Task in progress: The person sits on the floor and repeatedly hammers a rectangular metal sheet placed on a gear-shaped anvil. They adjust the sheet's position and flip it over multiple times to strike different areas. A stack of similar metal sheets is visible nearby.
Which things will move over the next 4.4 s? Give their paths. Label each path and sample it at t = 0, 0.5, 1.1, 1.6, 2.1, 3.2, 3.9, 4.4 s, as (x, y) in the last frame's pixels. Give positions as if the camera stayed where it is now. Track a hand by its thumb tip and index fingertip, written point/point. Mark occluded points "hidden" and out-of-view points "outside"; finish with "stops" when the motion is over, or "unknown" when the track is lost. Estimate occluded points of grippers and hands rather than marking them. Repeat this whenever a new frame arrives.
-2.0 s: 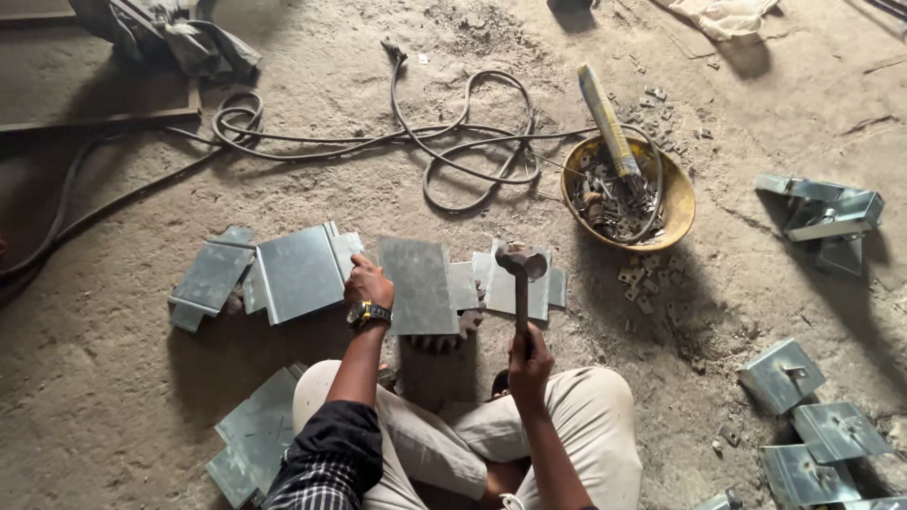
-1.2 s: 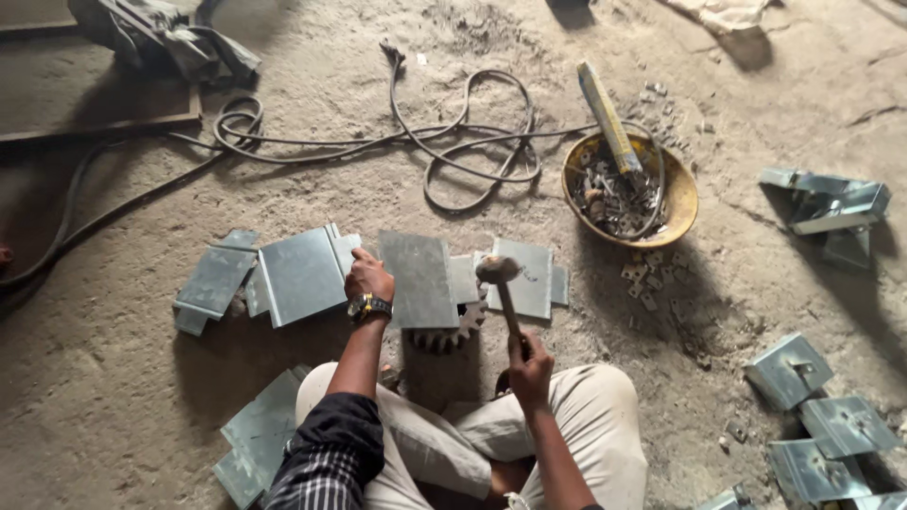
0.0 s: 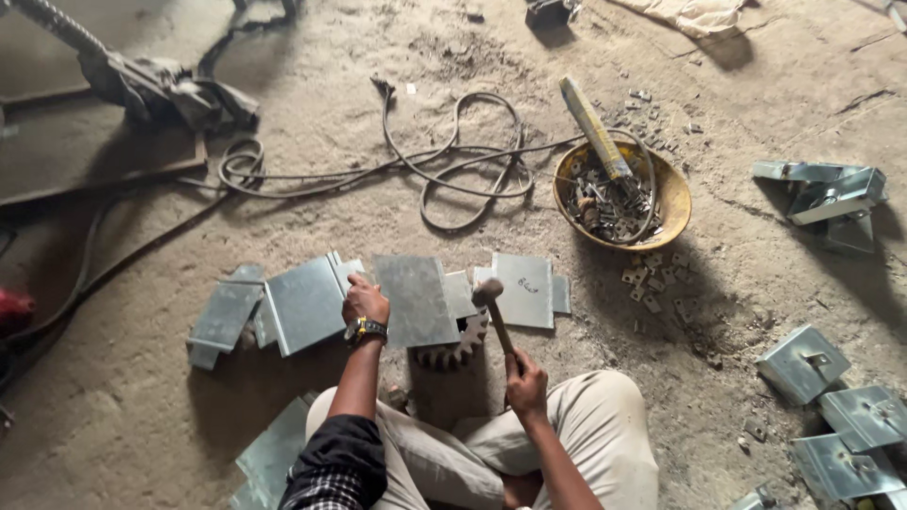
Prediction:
hammer with wooden handle: (497, 322) (500, 326) (504, 324) (565, 308) (535, 311) (507, 306) (493, 325) (516, 321)
flat tabbed metal sheet with a small mark and hole: (417, 300) (420, 307) (437, 309) (449, 306) (440, 303) (448, 342) (448, 334) (444, 317)
left hand: (379, 287)/(360, 286) (385, 293)/(364, 290) (387, 296)/(373, 296) (392, 338)/(396, 327) (413, 298)/(381, 308) (420, 340)/(399, 354) (415, 328)/(394, 344) (417, 318)/(397, 334)
right hand: (508, 357)/(504, 350) (510, 355)/(512, 349) (516, 360)/(514, 347) (562, 343)/(553, 349) (539, 352)/(534, 341) (505, 342)/(503, 332) (510, 352)/(508, 364) (505, 349)/(509, 353)

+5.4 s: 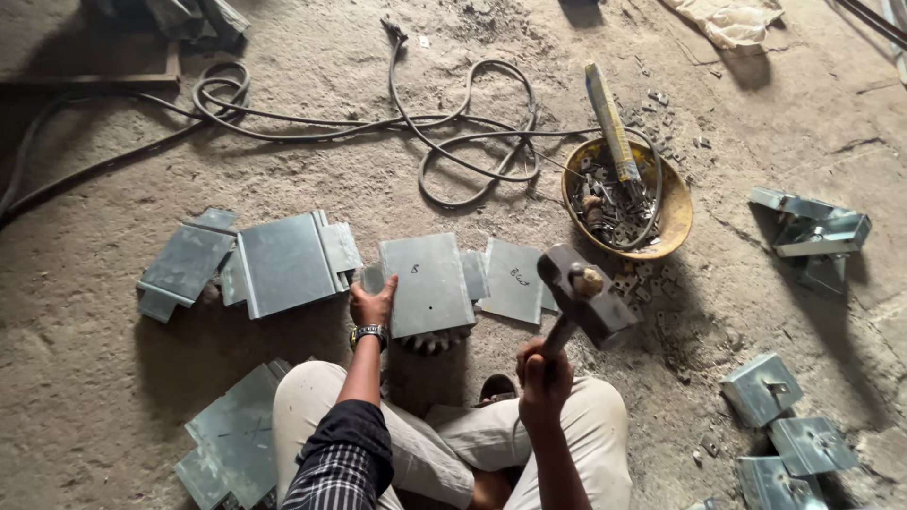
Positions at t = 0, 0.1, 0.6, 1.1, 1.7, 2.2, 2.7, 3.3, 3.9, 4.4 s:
hammer with wooden handle: (565, 326) (534, 318) (524, 319) (535, 320) (518, 320) (511, 321) (491, 321) (482, 311) stops
flat tabbed metal sheet with a small mark and hole: (427, 285) (423, 283) (426, 282) (426, 274) (423, 269) (421, 267) (420, 268) (426, 305) (426, 321) (427, 324)
left hand: (396, 275)/(362, 282) (393, 276)/(359, 284) (393, 271)/(362, 276) (395, 266)/(360, 272) (390, 261)/(357, 269) (389, 260)/(352, 268) (391, 263)/(358, 270) (396, 302)/(360, 297) (401, 312)/(362, 316) (402, 317)/(367, 321)
right hand: (532, 360)/(523, 360) (510, 350)/(505, 355) (509, 358)/(506, 364) (525, 369)/(516, 377) (511, 363)/(506, 374) (510, 363)/(509, 370) (498, 363)/(496, 370) (491, 353)/(488, 366) (492, 350)/(486, 358) (498, 354)/(491, 355)

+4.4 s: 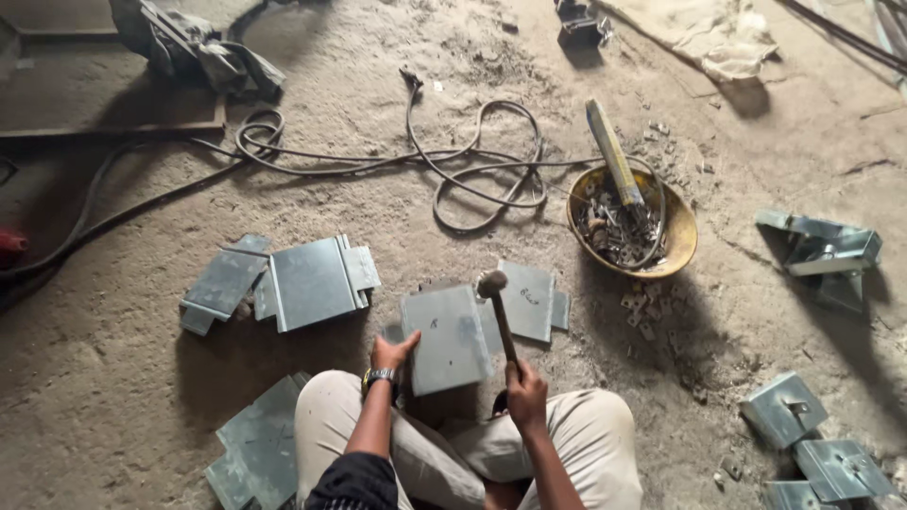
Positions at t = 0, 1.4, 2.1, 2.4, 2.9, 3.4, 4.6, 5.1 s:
hammer with wooden handle: (502, 320) (518, 309) (506, 314) (494, 329) (500, 325) (482, 334) (533, 316) (524, 316)
flat tabbed metal sheet with a small mark and hole: (445, 339) (419, 330) (412, 324) (411, 320) (416, 318) (421, 312) (482, 329) (484, 331)
left hand: (421, 332)/(389, 338) (389, 318)/(365, 323) (386, 314)/(360, 321) (385, 310)/(361, 319) (388, 308)/(355, 318) (395, 305)/(362, 316) (449, 315)/(434, 281) (469, 311)/(442, 288)
right hand: (511, 362)/(505, 364) (518, 359)/(514, 363) (505, 361)/(503, 365) (501, 372)/(500, 377) (505, 372)/(500, 376) (497, 378)/(496, 384) (534, 359)/(527, 369) (531, 361)/(524, 373)

